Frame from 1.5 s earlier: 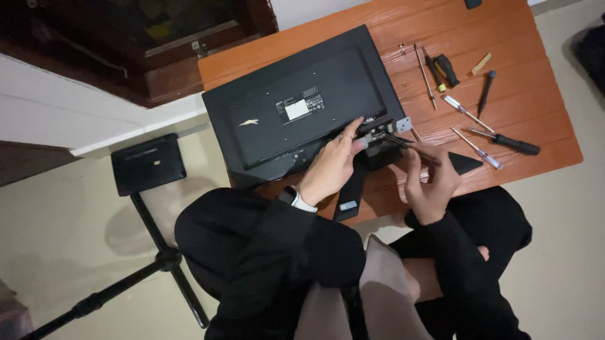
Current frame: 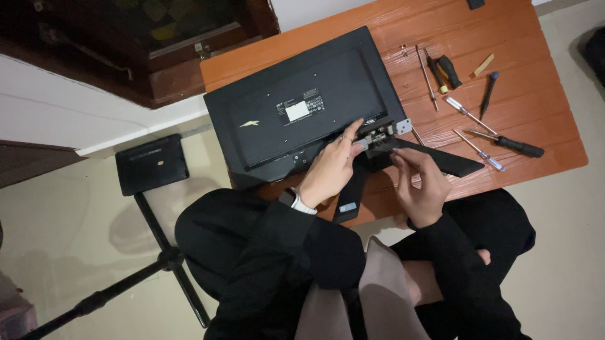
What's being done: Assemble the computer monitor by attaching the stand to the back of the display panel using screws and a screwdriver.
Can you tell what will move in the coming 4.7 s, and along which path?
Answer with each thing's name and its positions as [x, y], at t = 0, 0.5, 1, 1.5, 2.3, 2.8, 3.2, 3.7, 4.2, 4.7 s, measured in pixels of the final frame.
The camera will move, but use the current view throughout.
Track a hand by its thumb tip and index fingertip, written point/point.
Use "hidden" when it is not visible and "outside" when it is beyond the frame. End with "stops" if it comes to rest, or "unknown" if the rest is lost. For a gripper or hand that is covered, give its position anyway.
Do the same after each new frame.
dark metal tweezers: [406, 158] [405, 159] [405, 158] [466, 165] [432, 164] [409, 162] [410, 162] [408, 161] [407, 160] [400, 150]
right hand: [399, 155]/[398, 151] [403, 155]/[398, 154] [408, 152]/[398, 152] [458, 156]/[459, 157] [426, 159]/[427, 158] [406, 159]/[406, 156] [410, 158]/[406, 158] [412, 158]/[403, 158] [415, 157]/[402, 158] [405, 154]/[405, 152]

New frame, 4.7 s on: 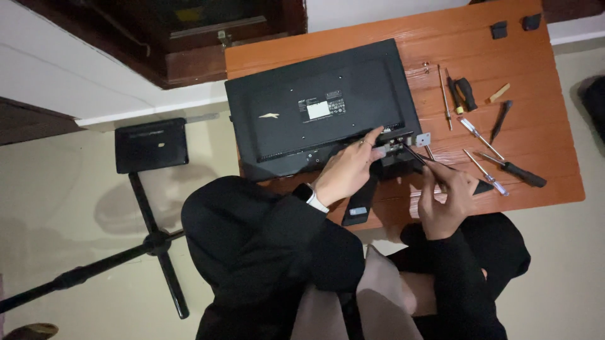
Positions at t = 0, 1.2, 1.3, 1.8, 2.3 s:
dark metal tweezers: [423, 161] [421, 165] [421, 168] [455, 166] [422, 198]
right hand: [428, 165]/[429, 163] [429, 171]/[419, 168] [431, 173]/[415, 169] [480, 176]/[477, 174] [443, 239]/[441, 234]

